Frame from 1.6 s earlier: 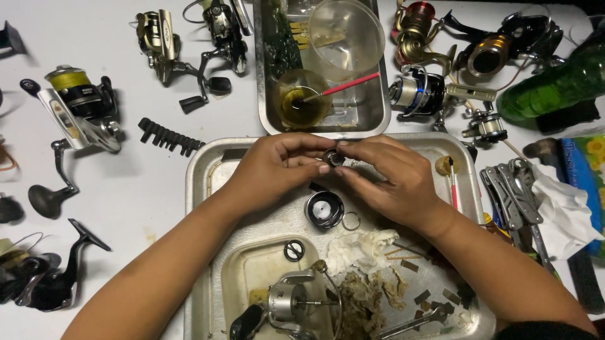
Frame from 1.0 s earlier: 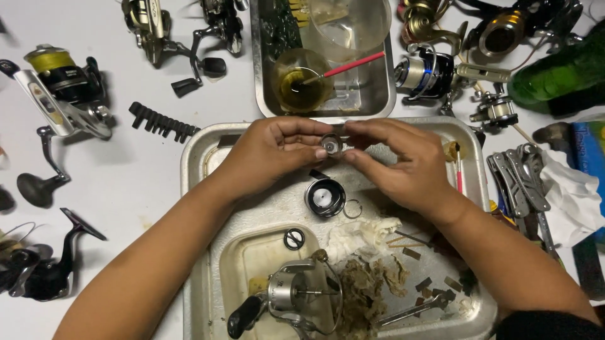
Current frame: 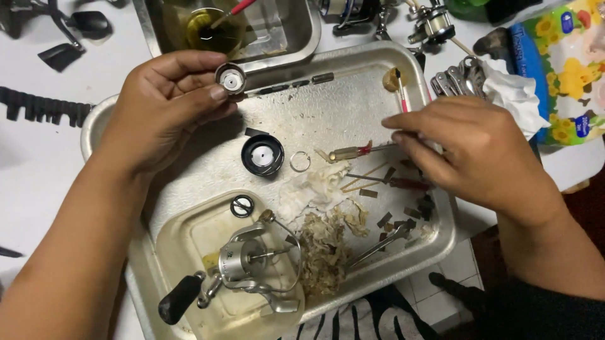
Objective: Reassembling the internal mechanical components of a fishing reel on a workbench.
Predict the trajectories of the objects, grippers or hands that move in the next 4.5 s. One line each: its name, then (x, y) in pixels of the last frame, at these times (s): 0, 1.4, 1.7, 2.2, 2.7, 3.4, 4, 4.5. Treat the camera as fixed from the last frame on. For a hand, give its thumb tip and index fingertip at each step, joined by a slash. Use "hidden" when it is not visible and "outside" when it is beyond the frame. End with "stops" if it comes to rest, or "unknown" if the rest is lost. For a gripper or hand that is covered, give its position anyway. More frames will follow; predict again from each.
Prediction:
small round metal spool hub: (231, 79) (244, 101) (244, 105) (291, 128) (294, 162) (332, 120) (331, 124) (326, 123)
left hand: (223, 96)/(224, 62) (238, 116)/(229, 74) (242, 121)/(233, 76) (226, 94)/(226, 64) (219, 104)/(230, 75) outside/(203, 235) (249, 306)/(232, 240) (239, 290)/(232, 252)
right hand: (397, 138)/(390, 129) (239, 118)/(234, 91) (238, 121)/(236, 99) (296, 153)/(286, 110) (299, 185)/(293, 161) (351, 120)/(357, 126) (350, 125)/(354, 124) (344, 121)/(348, 125)

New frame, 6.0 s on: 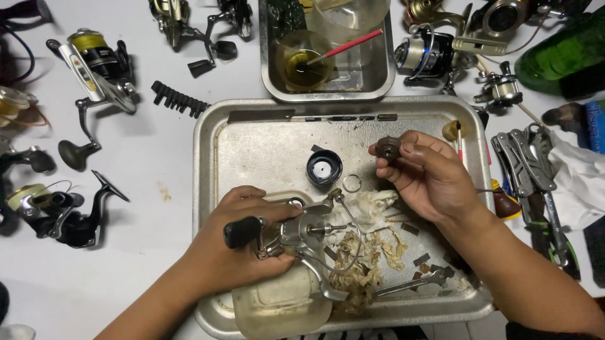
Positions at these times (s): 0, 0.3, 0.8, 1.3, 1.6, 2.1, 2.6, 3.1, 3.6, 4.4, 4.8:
small round metal spool hub: (388, 149) (387, 150) (391, 170) (370, 205) (366, 209) (360, 219) (352, 235) (339, 269) (336, 232) (332, 234) (329, 223)
silver spinning reel body with black handle knob: (293, 233) (295, 233) (304, 233) (309, 237) (307, 237) (304, 234) (298, 241) (299, 265) (298, 241) (295, 235) (294, 227)
left hand: (296, 256)/(300, 213) (298, 259)/(299, 209) (310, 264)/(312, 206) (314, 266)/(316, 209) (313, 266)/(315, 209) (308, 263)/(312, 208) (303, 266)/(311, 215) (289, 298)/(315, 241) (297, 268)/(303, 207) (299, 261)/(300, 206) (298, 251)/(292, 202)
right hand: (403, 151)/(406, 155) (403, 153)/(408, 155) (408, 173)/(403, 174) (376, 225)/(381, 211) (370, 233)/(374, 215) (364, 243)/(368, 223) (357, 256)/(359, 237) (352, 289)/(345, 274) (340, 257)/(341, 236) (334, 261)/(337, 242) (333, 253)/(341, 233)

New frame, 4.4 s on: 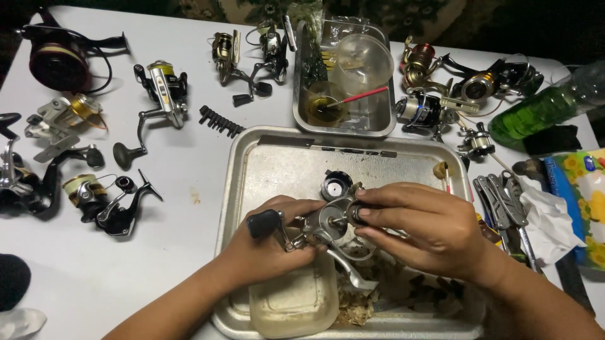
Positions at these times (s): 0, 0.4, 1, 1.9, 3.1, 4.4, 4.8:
small round metal spool hub: (358, 213) (356, 207) (362, 213) (357, 219) (356, 236) (362, 241) (364, 253)
silver spinning reel body with black handle knob: (320, 228) (319, 222) (321, 230) (323, 238) (325, 235) (326, 241) (323, 246)
left hand: (321, 251)/(325, 204) (319, 245)/(319, 200) (320, 256)/(325, 207) (318, 265)/(329, 217) (318, 256)/(331, 214) (316, 262)/(331, 222) (317, 266)/(332, 228)
right hand: (359, 235)/(363, 218) (357, 231)/(365, 214) (362, 237)/(365, 217) (361, 244)/(359, 217) (365, 227)/(348, 220) (364, 257)/(354, 234) (367, 263)/(357, 248)

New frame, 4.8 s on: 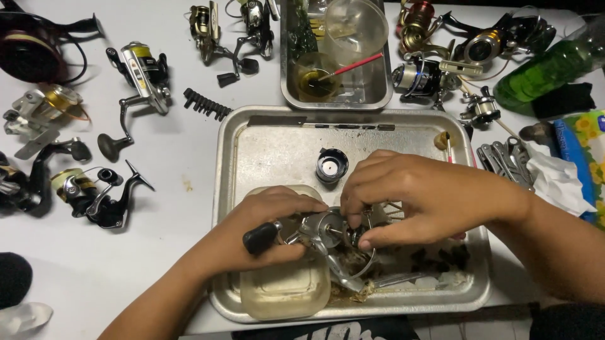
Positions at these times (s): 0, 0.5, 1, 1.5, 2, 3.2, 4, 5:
small round metal spool hub: (357, 237) (360, 204) (369, 191) (381, 190) (385, 193) (382, 196) (380, 209) (372, 189)
silver spinning reel body with black handle knob: (316, 230) (323, 208) (329, 198) (332, 192) (332, 194) (322, 204) (321, 213) (289, 237)
left hand: (311, 252)/(326, 211) (316, 229)/(332, 187) (323, 216)/(343, 182) (318, 204)/(347, 177) (322, 205)/(345, 180) (310, 211)/(330, 190) (305, 227)/(329, 200) (276, 251)/(293, 217)
right hand: (360, 248)/(351, 231) (374, 210)/(359, 195) (379, 201)/(369, 190) (391, 190)/(380, 191) (390, 193)/(379, 190) (394, 205)/(383, 193) (378, 226)/(367, 202) (371, 204)/(362, 182)

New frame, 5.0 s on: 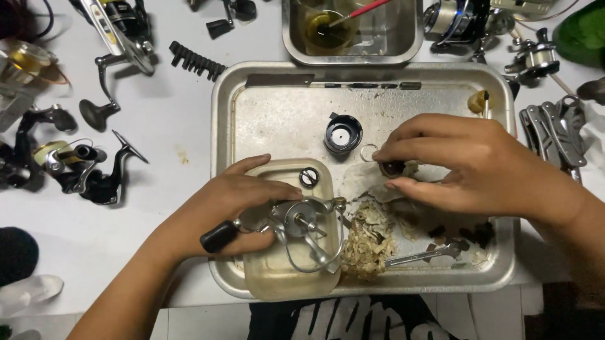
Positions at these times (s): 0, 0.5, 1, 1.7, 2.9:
small round metal spool hub: (392, 167) (395, 156) (418, 142) (386, 145) (357, 142)
silver spinning reel body with black handle knob: (293, 220) (293, 205) stops
left hand: (278, 239)/(298, 197) (270, 257)/(291, 183) (221, 116)/(234, 67) (369, 155)/(405, 123) (347, 154)/(374, 128)
right hand: (390, 185)/(380, 159) (391, 174)/(383, 142) (416, 154)/(411, 130) (385, 165)/(393, 125) (359, 156)/(365, 143)

